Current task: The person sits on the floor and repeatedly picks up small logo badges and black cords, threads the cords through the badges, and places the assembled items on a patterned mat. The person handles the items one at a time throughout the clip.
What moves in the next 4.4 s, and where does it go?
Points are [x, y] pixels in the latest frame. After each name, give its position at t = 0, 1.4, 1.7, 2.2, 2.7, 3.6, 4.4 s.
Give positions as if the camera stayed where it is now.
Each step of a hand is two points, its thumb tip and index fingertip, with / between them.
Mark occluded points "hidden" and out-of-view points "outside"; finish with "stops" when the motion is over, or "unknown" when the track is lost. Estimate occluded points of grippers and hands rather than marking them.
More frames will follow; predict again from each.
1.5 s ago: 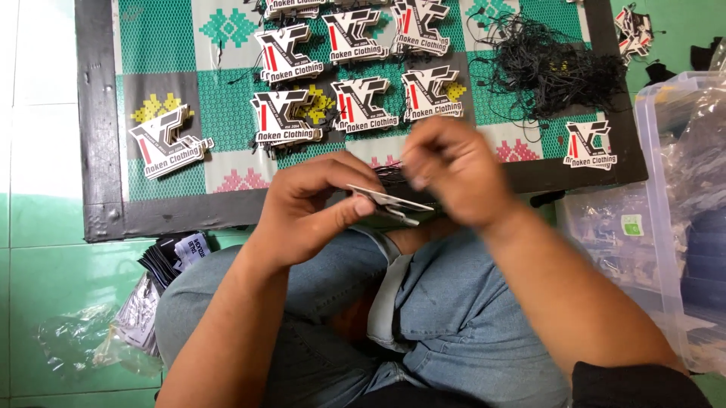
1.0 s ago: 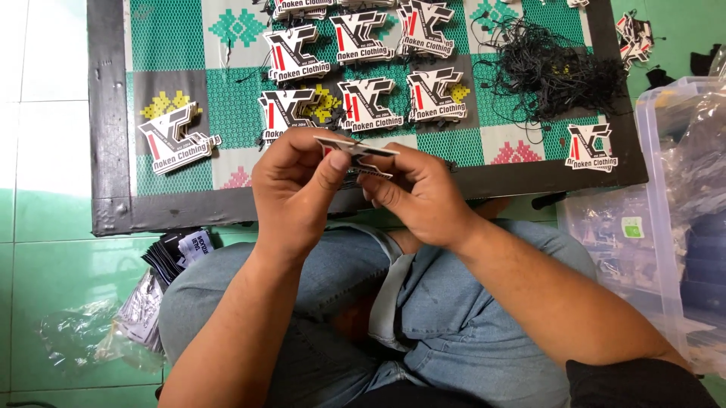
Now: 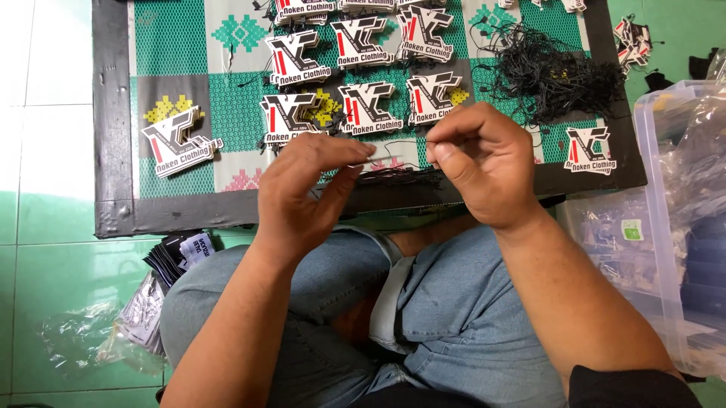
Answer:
Noken Clothing logo badge: [326, 177] [367, 187] [365, 185] [375, 186] [372, 180] [373, 172] [379, 175]
thin black cord: [397, 144] [395, 159] [387, 164] [377, 167] [377, 167] [372, 160] [389, 163]
left hand: [362, 163]/[369, 159] [355, 180]/[352, 176] [352, 179]/[351, 175] [362, 181]/[362, 177] [362, 179]/[362, 174] [347, 166]/[346, 162] [386, 168]/[384, 163]
right hand: [434, 143]/[432, 134] [417, 147]/[410, 146] [405, 157]/[398, 159] [388, 176]/[380, 179] [380, 181]/[378, 183] [366, 190]/[373, 184] [390, 166]/[390, 165]

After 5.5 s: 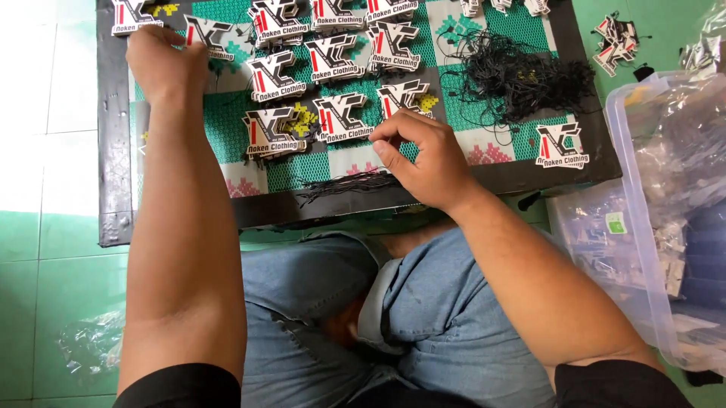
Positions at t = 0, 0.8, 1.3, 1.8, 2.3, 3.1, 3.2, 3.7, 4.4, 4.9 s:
Noken Clothing logo badge: [167, 158] [167, 158] [167, 158] [167, 158] [167, 158] [167, 158] [167, 158] [173, 155] [260, 153] [347, 185]
thin black cord: hidden hidden [322, 181] [321, 175] [316, 181] [312, 162] [312, 160] [341, 144] [354, 148] [351, 153]
left hand: [197, 47]/[184, 43] [277, 201]/[274, 187] [290, 179]/[285, 180] [318, 178]/[308, 178] [298, 182]/[302, 176] [300, 178]/[295, 166] [296, 176]/[290, 164] [180, 158]/[143, 165] [261, 149]/[264, 159] [342, 181]/[346, 185]
right hand: [375, 143]/[375, 142] [365, 151]/[359, 156] [355, 159]/[350, 163] [320, 178]/[322, 176] [334, 164]/[331, 170] [334, 161]/[324, 170] [336, 155]/[324, 165] [366, 142]/[358, 144] [374, 139]/[364, 139] [368, 141]/[353, 143]

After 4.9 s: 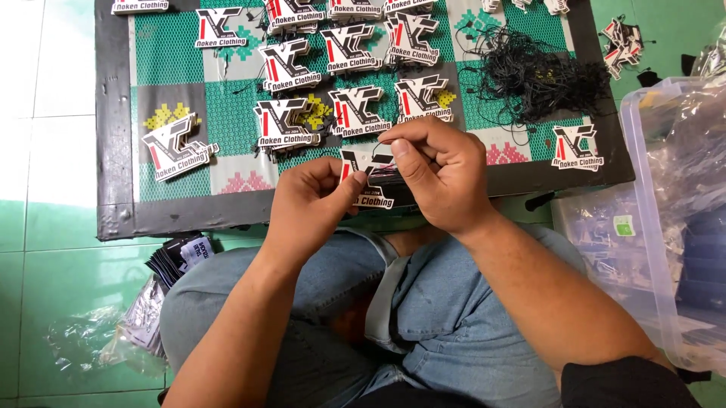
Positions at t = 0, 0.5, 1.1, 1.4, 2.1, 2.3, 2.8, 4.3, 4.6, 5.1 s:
Noken Clothing logo badge: [365, 181] [370, 185] [359, 182] [352, 184] [355, 201] [353, 193] [339, 165] [214, 28] stops
thin black cord: [375, 148] [371, 151] [377, 154] [371, 169] [389, 163] [367, 165] [338, 145] hidden hidden hidden
left hand: [359, 177]/[361, 181] [364, 180]/[367, 186] [359, 180]/[367, 167] [355, 182]/[363, 171] [350, 205]/[355, 196] [354, 200]/[344, 189] [327, 168]/[323, 160] [299, 89]/[307, 95] [338, 159]/[335, 147] [347, 160]/[345, 157]
right hand: [395, 137]/[378, 138] [387, 140]/[375, 141] [380, 157]/[364, 147] [376, 163]/[372, 168] [411, 135]/[409, 160] [369, 176]/[363, 184] [341, 186]/[340, 202] [361, 166]/[370, 163] [364, 165]/[371, 166] [368, 162]/[370, 161]

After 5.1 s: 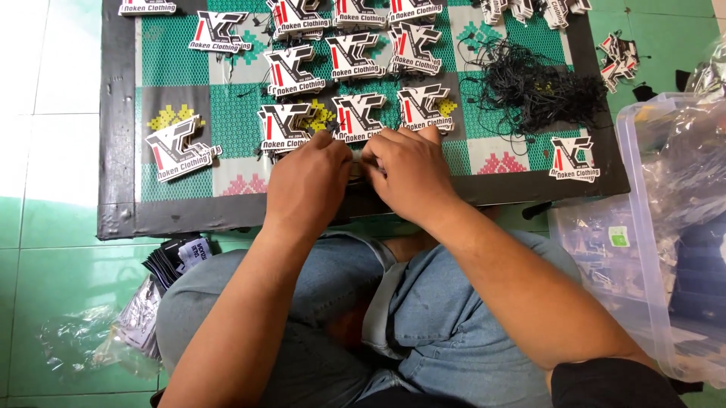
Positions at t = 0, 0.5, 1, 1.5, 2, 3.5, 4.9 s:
Noken Clothing logo badge: [178, 148] [178, 148] [178, 148] [178, 148] [178, 148] [198, 120] [344, 159]
thin black cord: [356, 160] [356, 154] [355, 134] [348, 142] [359, 151] [398, 126] [364, 142]
left hand: [347, 164]/[345, 161] [346, 151]/[333, 149] [344, 140]/[342, 139] [311, 148]/[315, 147] [351, 154]/[353, 151] [193, 112]/[193, 131] [343, 155]/[353, 142]
right hand: [368, 166]/[371, 166] [365, 162]/[373, 163] [373, 135]/[362, 133] [385, 148]/[381, 150] [364, 152]/[358, 145] [406, 122]/[406, 120] [367, 146]/[372, 151]

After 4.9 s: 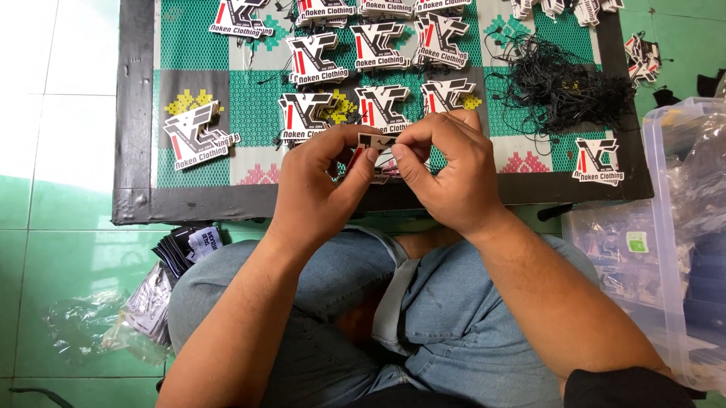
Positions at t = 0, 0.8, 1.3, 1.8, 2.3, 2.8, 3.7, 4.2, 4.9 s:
Noken Clothing logo badge: [370, 153] [362, 154] [385, 179] [265, 66] outside [241, 10] stops
thin black cord: [390, 137] [398, 145] [389, 168] hidden hidden hidden hidden hidden hidden
thin black cord: hidden hidden hidden hidden [378, 161] [385, 153] [381, 155] [382, 149] [416, 125]
left hand: [369, 149]/[379, 136] [363, 153]/[374, 144] [380, 177]/[384, 171] [268, 51]/[271, 52] outside [269, 32]/outside [365, 170]/[356, 163] [375, 155]/[371, 157] [206, 135]/[157, 143]
right hand: [394, 141]/[398, 146] [417, 134]/[413, 134] [377, 177]/[377, 170] [377, 173]/[373, 166] [395, 161]/[392, 157] [406, 156]/[406, 147] [398, 156]/[398, 153] [386, 162]/[385, 148] [435, 111]/[428, 113]

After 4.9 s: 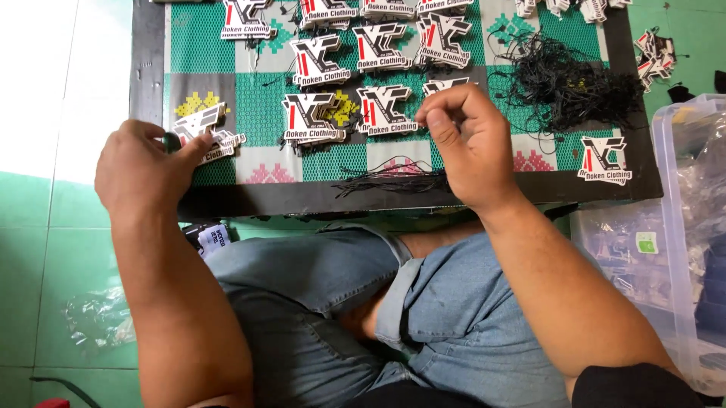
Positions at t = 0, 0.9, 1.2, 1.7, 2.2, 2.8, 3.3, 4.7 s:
Noken Clothing logo badge: [202, 133] [193, 139] [180, 122] [389, 158] [385, 158] [383, 170] stops
thin black cord: [413, 125] [405, 127] [409, 128] [404, 132] [394, 135] [399, 141] stops
left hand: [211, 137]/[165, 145] [170, 127]/[167, 141] [151, 111]/[152, 124] [369, 146]/[369, 152] [366, 145]/[366, 152] [382, 162]/[388, 141] [377, 163]/[390, 120] [380, 161]/[389, 125]
right hand: [431, 111]/[425, 113] [422, 122]/[417, 126] [422, 124]/[419, 129] [419, 129]/[417, 128] [408, 131]/[405, 133] [402, 144]/[401, 124] [398, 151]/[391, 148] [401, 147]/[397, 131]

